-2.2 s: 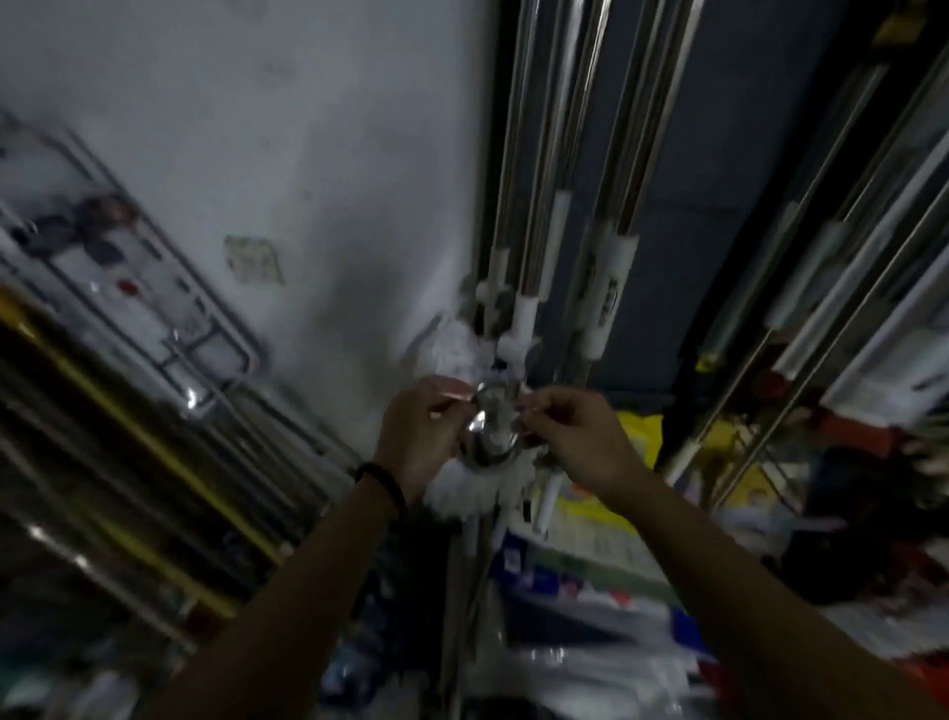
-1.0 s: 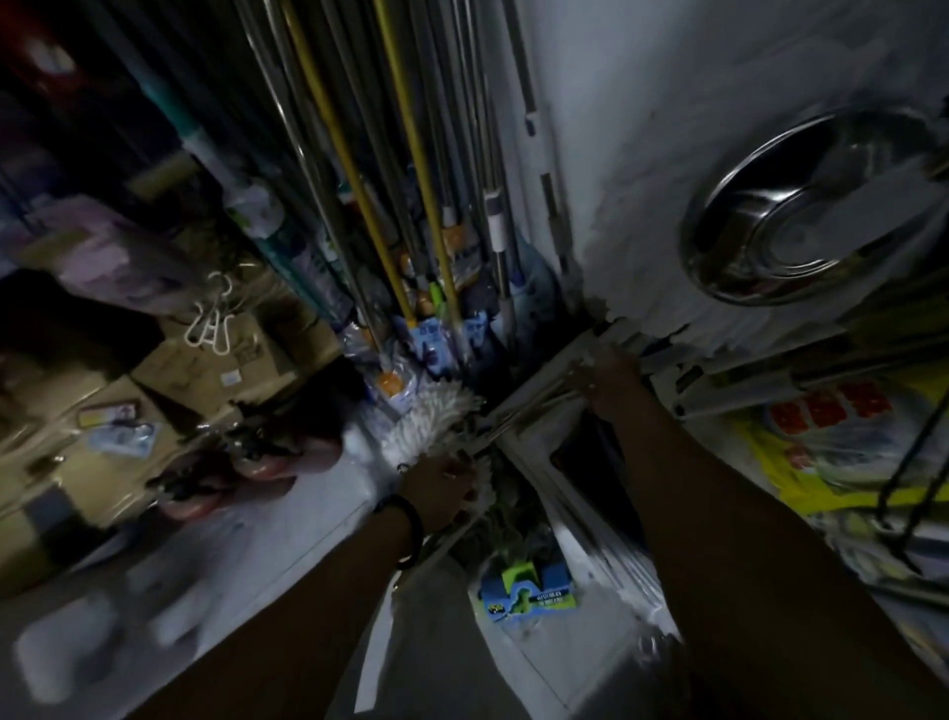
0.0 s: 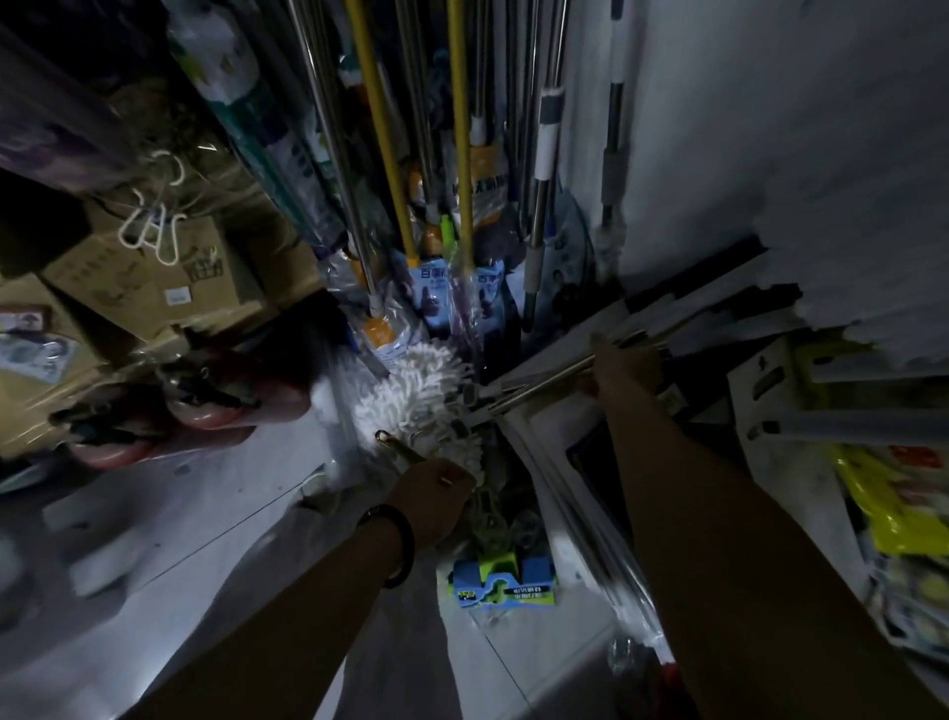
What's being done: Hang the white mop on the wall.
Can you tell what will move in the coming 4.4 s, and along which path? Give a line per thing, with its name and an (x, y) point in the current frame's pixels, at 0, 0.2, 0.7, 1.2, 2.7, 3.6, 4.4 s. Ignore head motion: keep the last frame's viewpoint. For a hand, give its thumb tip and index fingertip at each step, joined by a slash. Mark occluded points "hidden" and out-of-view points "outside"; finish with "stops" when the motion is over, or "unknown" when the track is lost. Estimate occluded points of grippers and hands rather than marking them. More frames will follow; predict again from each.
white spin mop with orange-tipped handle: (578, 368) (577, 368) (561, 372) (536, 377) outside hidden hidden
left hand: (470, 476)/(472, 492) (463, 461)/(465, 470) (438, 507)/(437, 527) (402, 524)/(400, 555) unknown
right hand: (593, 331)/(623, 354) (604, 335)/(630, 351) (572, 344)/(598, 359) (539, 346)/(551, 361) (26, 616)/(106, 549) unknown

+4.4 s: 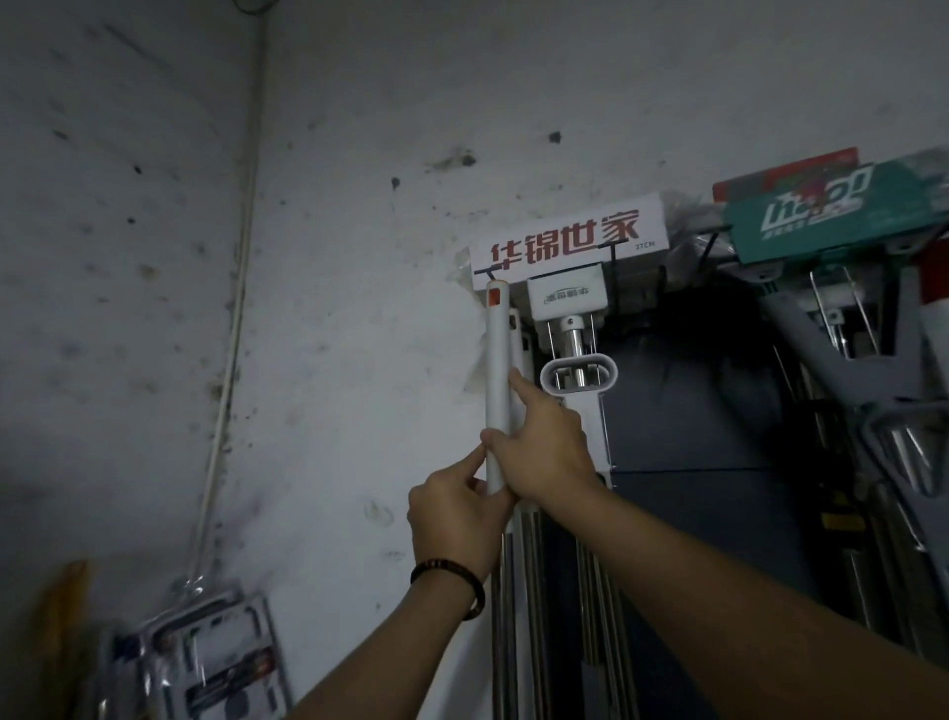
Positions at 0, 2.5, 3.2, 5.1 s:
white spin mop with orange-tipped handle: (503, 579) hidden hidden (553, 603)
right hand: (489, 424)/(518, 358) outside outside unknown

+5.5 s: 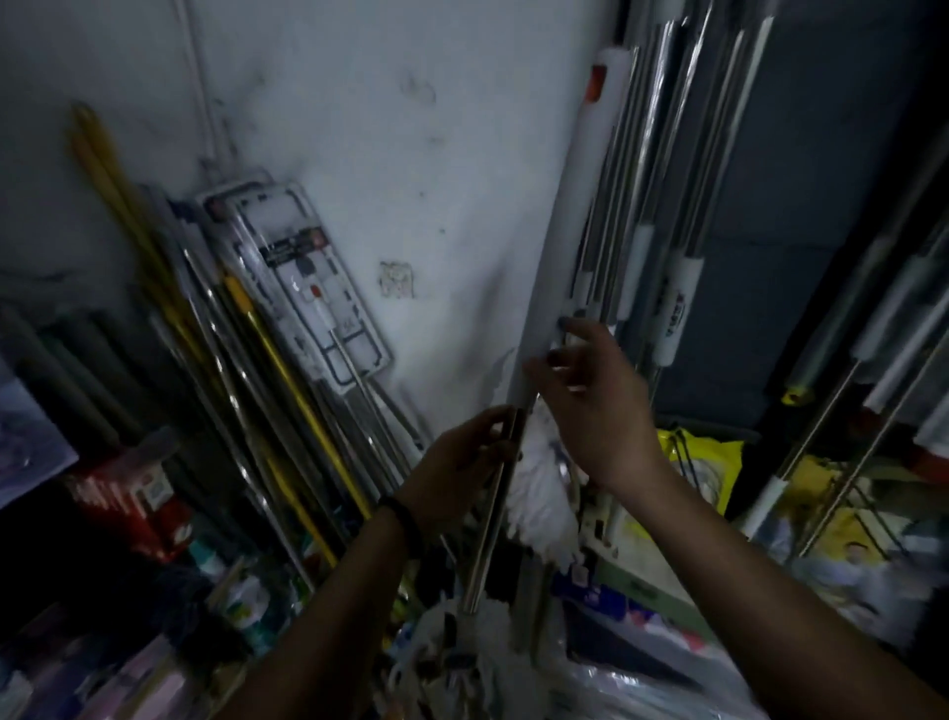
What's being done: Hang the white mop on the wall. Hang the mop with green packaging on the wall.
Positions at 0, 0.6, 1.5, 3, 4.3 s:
white spin mop with orange-tipped handle: (504, 468) (564, 238) (611, 139) (597, 203) hidden
left hand: (508, 444)/(519, 412) (591, 196)/(602, 142) (677, 28)/outside (577, 349)/(575, 347) outside
right hand: (534, 364)/(552, 327) (626, 23)/outside outside (614, 388)/(612, 383) outside

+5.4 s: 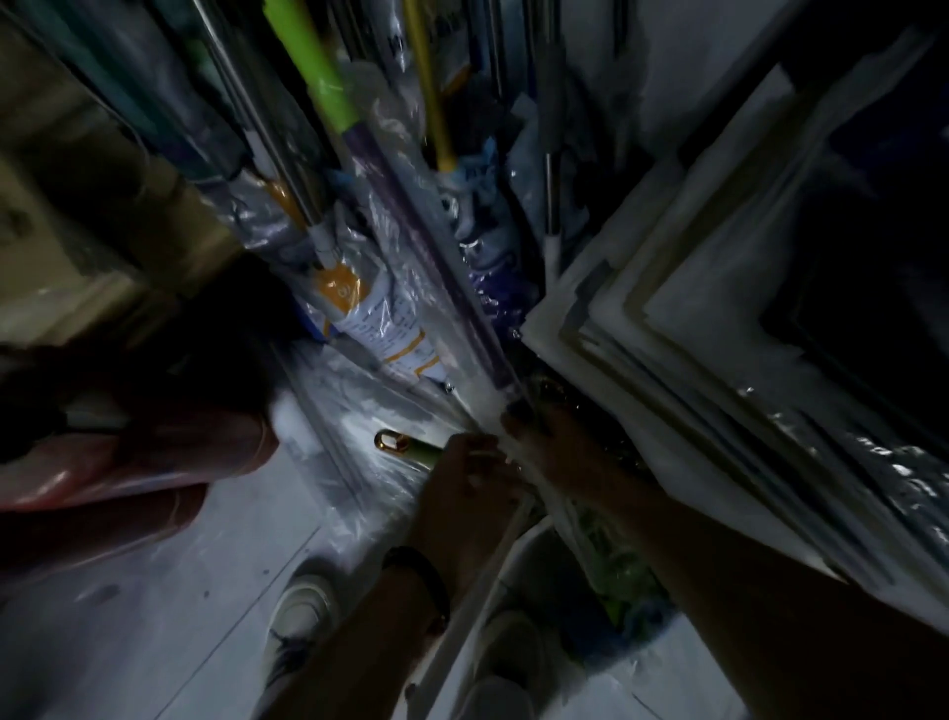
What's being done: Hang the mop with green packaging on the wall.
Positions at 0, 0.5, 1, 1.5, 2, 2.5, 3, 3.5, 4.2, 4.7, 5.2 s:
right hand: (504, 417)/(514, 424) (557, 469)/(562, 475) unknown

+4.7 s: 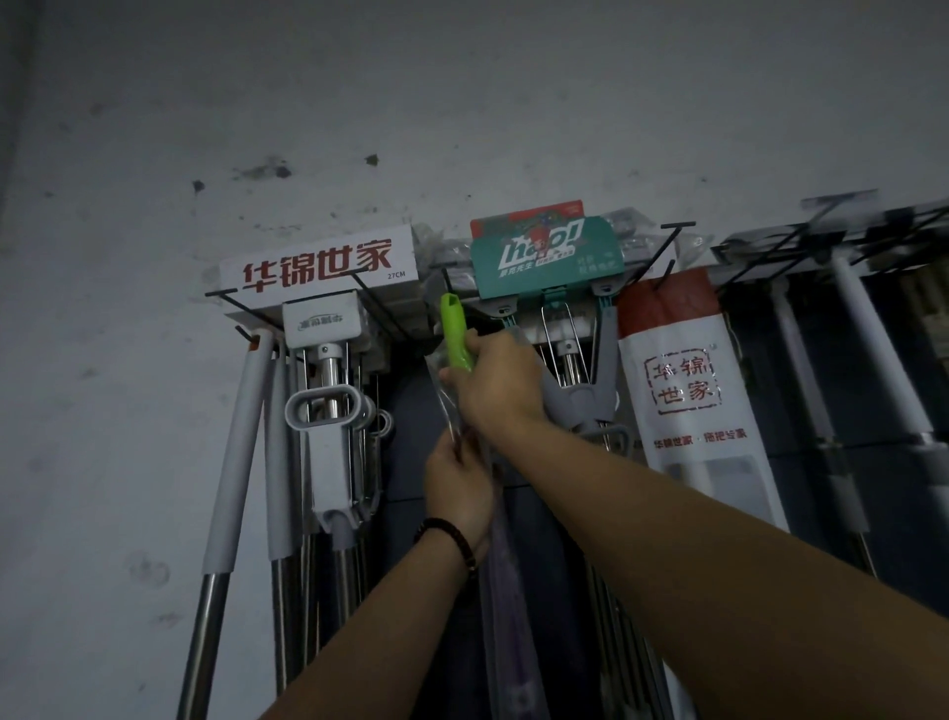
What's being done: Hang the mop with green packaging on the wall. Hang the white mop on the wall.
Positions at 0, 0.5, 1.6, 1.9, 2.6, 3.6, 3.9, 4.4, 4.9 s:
white spin mop with orange-tipped handle: (285, 609) (285, 609) (285, 609) (285, 609) (285, 609) (285, 609) (285, 609) (264, 576) (267, 569)
white spin mop with orange-tipped handle: (206, 631) (206, 631) (206, 631) (206, 631) (206, 631) (206, 631) (206, 631) (246, 603) (263, 598)
green and purple mop in plastic wrap: (504, 601) (493, 594) (495, 620) (491, 648) (481, 629) stops
left hand: (472, 429)/(494, 432) (466, 425)/(486, 425) (470, 437)/(484, 431) (474, 458)/(477, 471) (441, 598)/(431, 568) (186, 456)/(197, 442) (179, 449)/(194, 428) (247, 444)/(257, 415) (269, 469)/(267, 414)
right hand: (442, 368)/(460, 362) (437, 363)/(459, 347) (474, 419)/(482, 395) (473, 465)/(486, 425) (479, 603)/(492, 575) (246, 457)/(264, 441) (219, 420)/(257, 387) (219, 406)/(238, 356) (220, 418)/(245, 372)

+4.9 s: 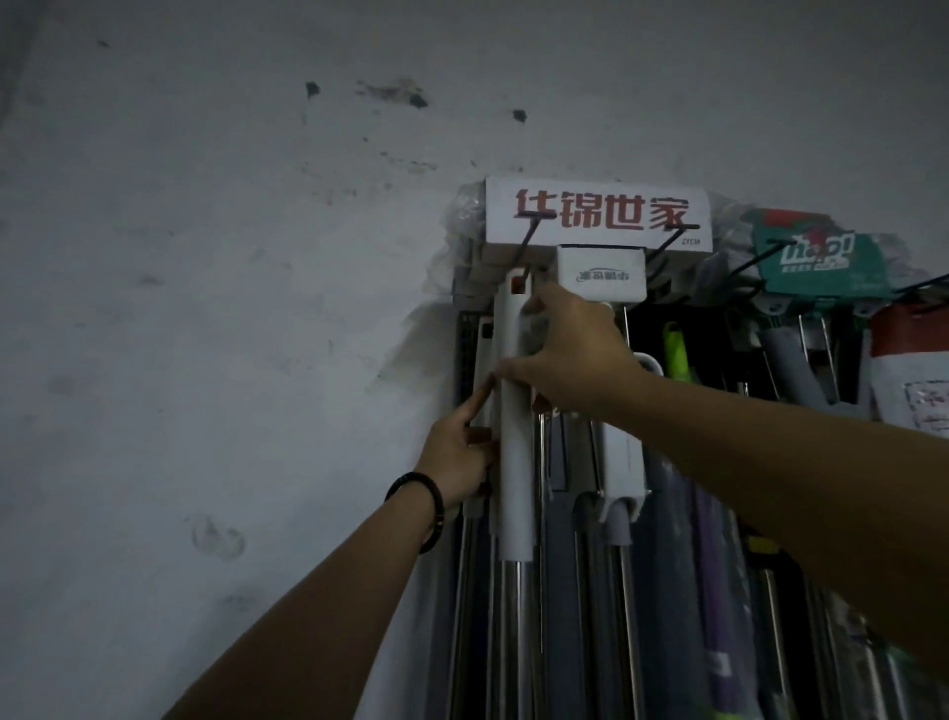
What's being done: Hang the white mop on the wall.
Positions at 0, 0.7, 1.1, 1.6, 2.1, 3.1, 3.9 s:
white spin mop with orange-tipped handle: (474, 557) (489, 548) (488, 555) (510, 559) (491, 577) (491, 577) hidden
white spin mop with orange-tipped handle: (517, 594) (537, 587) (538, 591) (539, 587) (533, 594) (506, 584) hidden
left hand: (491, 438)/(493, 373) (491, 437)/(481, 400) (507, 441)/(505, 398) (518, 439)/(498, 414) (522, 412)/(528, 423) (509, 469)/(484, 433) (560, 271)/(559, 211)
right hand: (497, 369)/(526, 319) (508, 370)/(530, 317) (509, 370)/(530, 319) (512, 368)/(534, 320) (509, 371)/(528, 328) (591, 361)/(598, 300) (610, 313)/(614, 214)

